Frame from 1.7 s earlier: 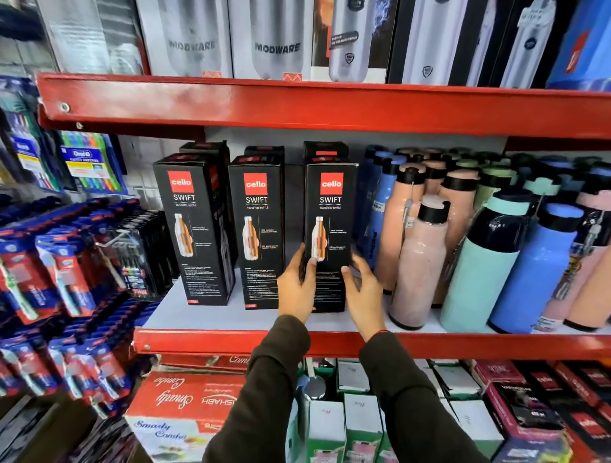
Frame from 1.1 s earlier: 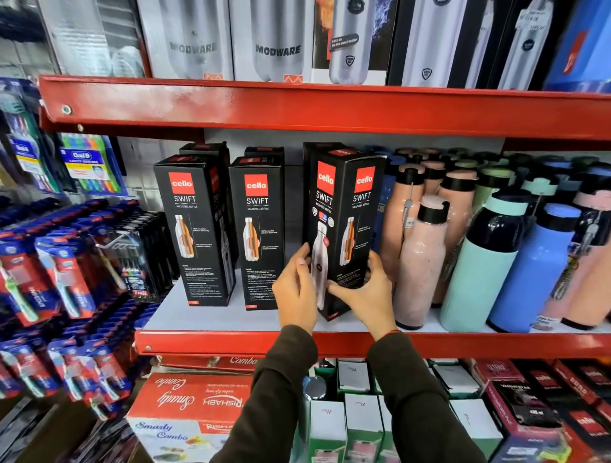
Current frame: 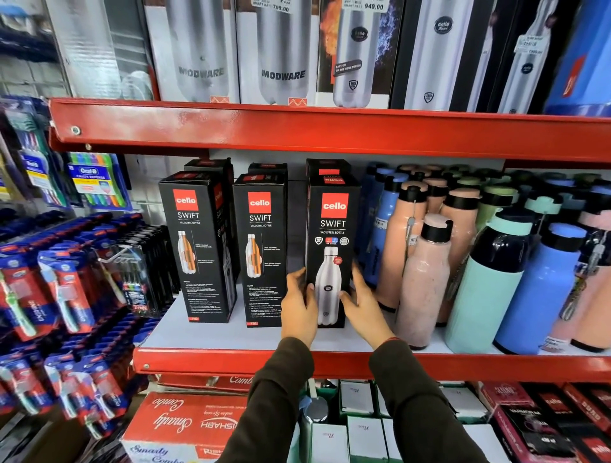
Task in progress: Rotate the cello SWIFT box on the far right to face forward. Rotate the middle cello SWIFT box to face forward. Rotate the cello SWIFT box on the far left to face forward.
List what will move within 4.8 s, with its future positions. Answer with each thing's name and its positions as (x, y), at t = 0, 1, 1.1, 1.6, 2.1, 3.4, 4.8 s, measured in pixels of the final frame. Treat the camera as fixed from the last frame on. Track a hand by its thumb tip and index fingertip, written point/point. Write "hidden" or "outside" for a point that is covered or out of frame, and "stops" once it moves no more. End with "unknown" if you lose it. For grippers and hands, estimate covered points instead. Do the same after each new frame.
left hand: (310, 286)/(306, 271) (281, 281)/(279, 256) (263, 279)/(258, 254) (241, 282)/(241, 269) (226, 279)/(243, 279) (239, 288)/(238, 268) (171, 277)/(178, 269)
right hand: (341, 294)/(346, 258) (325, 286)/(327, 274) (302, 287)/(304, 269) (275, 297)/(283, 271) (244, 301)/(287, 270) (275, 299)/(287, 266) (200, 305)/(219, 273)

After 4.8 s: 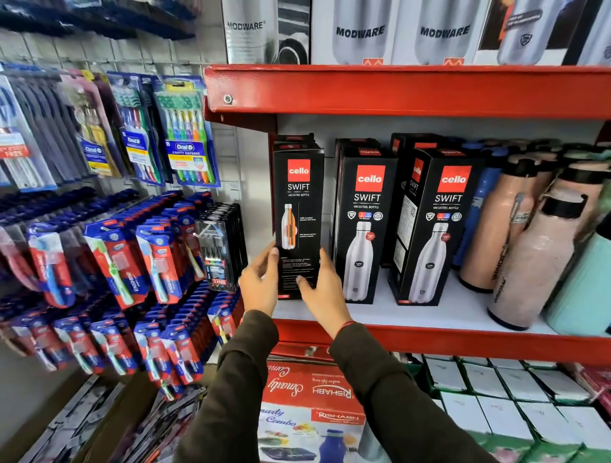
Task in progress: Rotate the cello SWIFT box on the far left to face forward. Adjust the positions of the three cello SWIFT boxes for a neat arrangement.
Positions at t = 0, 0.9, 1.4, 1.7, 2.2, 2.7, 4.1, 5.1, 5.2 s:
black cello SWIFT bottle box: (364, 228) (364, 228) (364, 228) (364, 228) (364, 228) (364, 228) (361, 228) (367, 243) (367, 243)
black cello SWIFT bottle box: (298, 222) (288, 220) (292, 224) (290, 224) (289, 230) (284, 238) stops
left hand: (275, 251)/(277, 243) (264, 255)/(266, 239) (273, 261)/(273, 246) (272, 262)/(271, 247) (267, 267)/(267, 260) (260, 280)/(260, 273) (338, 261)/(334, 254) (338, 284)/(336, 275) (338, 286)/(335, 276)
right hand: (302, 279)/(316, 248) (289, 270)/(315, 234) (308, 270)/(317, 236) (306, 270)/(315, 241) (305, 271)/(312, 255) (304, 286)/(310, 267) (376, 265)/(379, 257) (386, 291)/(387, 279) (388, 291)/(388, 280)

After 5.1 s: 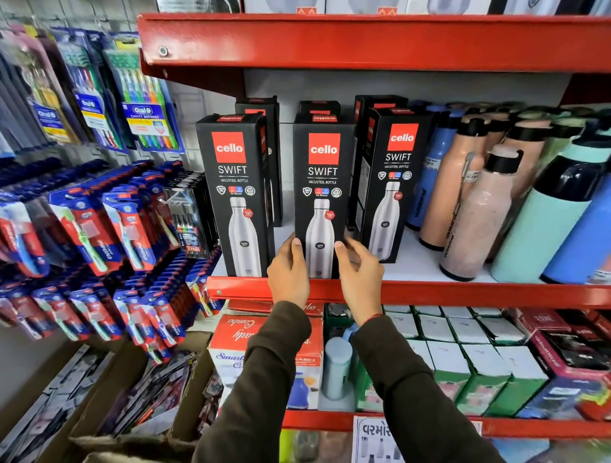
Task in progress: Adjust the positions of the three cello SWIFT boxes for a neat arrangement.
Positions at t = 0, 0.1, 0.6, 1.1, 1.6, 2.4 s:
black cello SWIFT bottle box: (390, 188) (390, 188) (390, 188) (386, 188) (390, 199) (397, 203)
left hand: (294, 241)/(295, 235) (294, 243)/(293, 234) (371, 233)/(370, 205) (367, 227)/(362, 226) (366, 239)/(365, 237) (372, 248)/(362, 241)
right hand: (339, 246)/(342, 236) (340, 246)/(342, 237) (400, 225)/(412, 212) (396, 226)/(397, 222) (403, 242)/(402, 235) (418, 247)/(417, 237)

